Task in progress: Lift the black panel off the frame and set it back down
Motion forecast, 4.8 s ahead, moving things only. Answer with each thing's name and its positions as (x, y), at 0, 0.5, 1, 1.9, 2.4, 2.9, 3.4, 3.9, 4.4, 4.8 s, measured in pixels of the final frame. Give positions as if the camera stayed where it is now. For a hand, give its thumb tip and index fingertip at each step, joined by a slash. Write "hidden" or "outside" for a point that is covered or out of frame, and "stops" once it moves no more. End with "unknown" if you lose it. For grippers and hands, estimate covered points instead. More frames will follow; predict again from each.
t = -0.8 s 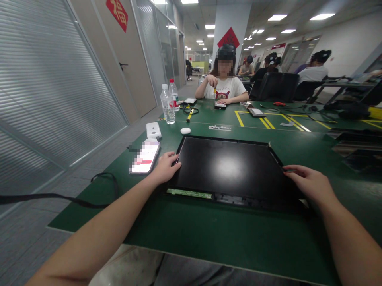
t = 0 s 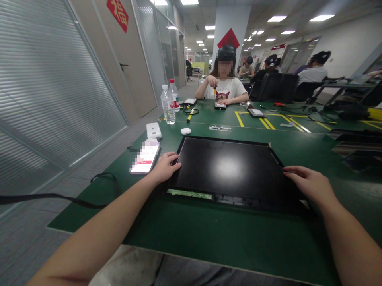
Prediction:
left hand: (180, 164)/(180, 158) (180, 164)/(180, 158) (180, 164)/(180, 157) (180, 164)/(181, 158) (185, 182)/(192, 169) (181, 187)/(192, 178) (181, 186)/(191, 182) (186, 173)/(187, 162) (176, 161)/(178, 157) (175, 161)/(180, 160)
right hand: (287, 173)/(284, 172) (287, 173)/(284, 172) (287, 173)/(284, 172) (287, 173)/(285, 173) (285, 173)/(281, 171) (274, 176)/(270, 168) (275, 177)/(269, 170) (281, 173)/(276, 170) (282, 174)/(278, 170) (288, 179)/(278, 170)

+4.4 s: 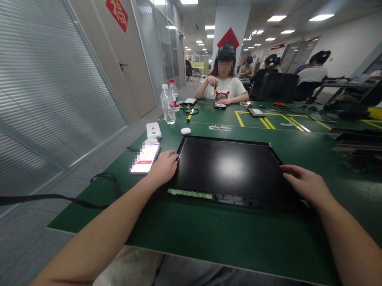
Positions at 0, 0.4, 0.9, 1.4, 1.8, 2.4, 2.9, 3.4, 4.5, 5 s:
left hand: (176, 161)/(178, 157) (175, 161)/(180, 160) (175, 161)/(182, 160) (176, 161)/(181, 160) (174, 162)/(176, 157) (176, 157)/(182, 154) (179, 156)/(181, 148) (184, 157)/(175, 148) (187, 161)/(188, 146) (187, 161)/(189, 147)
right hand: (283, 173)/(279, 170) (288, 179)/(278, 169) (290, 180)/(278, 171) (289, 181)/(279, 172) (291, 176)/(284, 170) stops

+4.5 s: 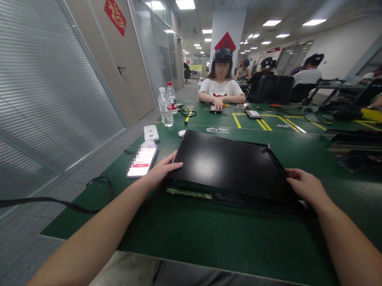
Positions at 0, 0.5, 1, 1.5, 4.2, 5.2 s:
thin black panel: (230, 164) (230, 163) (230, 160) (233, 154) (308, 159) (308, 159)
left hand: (184, 164)/(186, 149) (184, 163)/(187, 150) (185, 163)/(186, 144) (177, 158)/(181, 140) (186, 174)/(187, 165) (186, 174)/(187, 165)

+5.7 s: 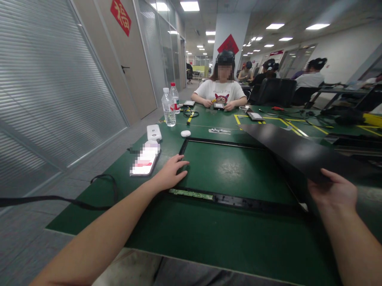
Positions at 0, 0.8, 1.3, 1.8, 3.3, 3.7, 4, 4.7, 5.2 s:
thin black panel: (297, 153) (259, 155) (251, 157) (234, 158) (229, 164) stops
left hand: (187, 172)/(189, 165) (183, 159)/(186, 157) (175, 149)/(184, 147) (167, 146)/(173, 142) (180, 157)/(186, 147) (181, 158)/(186, 149) (180, 158)/(186, 150) (183, 159)/(188, 151) (183, 160)/(187, 153)
right hand: (317, 172)/(326, 167) (323, 172)/(322, 169) (319, 173)/(316, 168) (291, 175)/(284, 171) unknown

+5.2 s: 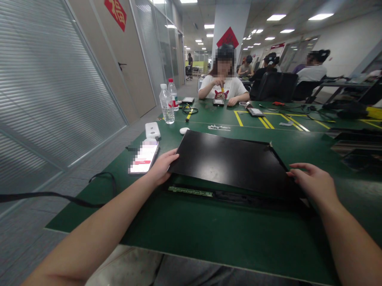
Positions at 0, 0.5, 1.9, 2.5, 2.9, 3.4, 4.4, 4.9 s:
left hand: (182, 157)/(186, 150) (183, 157)/(186, 148) (183, 157)/(185, 147) (183, 157)/(184, 148) (182, 157)/(184, 148) (182, 163)/(180, 158) (183, 165)/(180, 159) (184, 166)/(181, 160)
right hand: (293, 171)/(290, 169) (291, 171)/(288, 170) (286, 172)/(282, 173) (287, 172)/(284, 173) stops

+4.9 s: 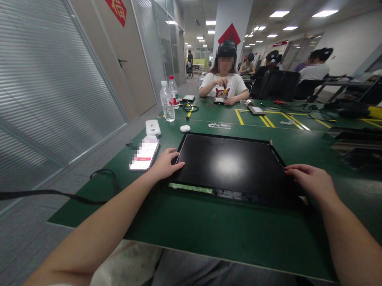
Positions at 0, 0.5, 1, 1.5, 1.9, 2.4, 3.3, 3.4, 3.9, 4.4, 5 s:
thin black panel: (233, 164) (233, 164) (232, 164) (232, 164) (232, 164) (232, 164) (232, 164) (232, 164) (228, 161) stops
black frame with green circuit strip: (234, 195) (234, 195) (234, 195) (234, 195) (234, 195) (234, 195) (234, 195) (234, 195) (229, 192) (226, 189) (229, 193)
left hand: (185, 163)/(181, 157) (185, 163)/(182, 157) (187, 173)/(190, 164) (184, 182)/(192, 171) (183, 181)/(193, 171) (183, 180)/(190, 177) (180, 162)/(177, 156) (179, 161)/(178, 156) (178, 155)/(182, 153) (177, 151)/(174, 146) (181, 154)/(179, 145)

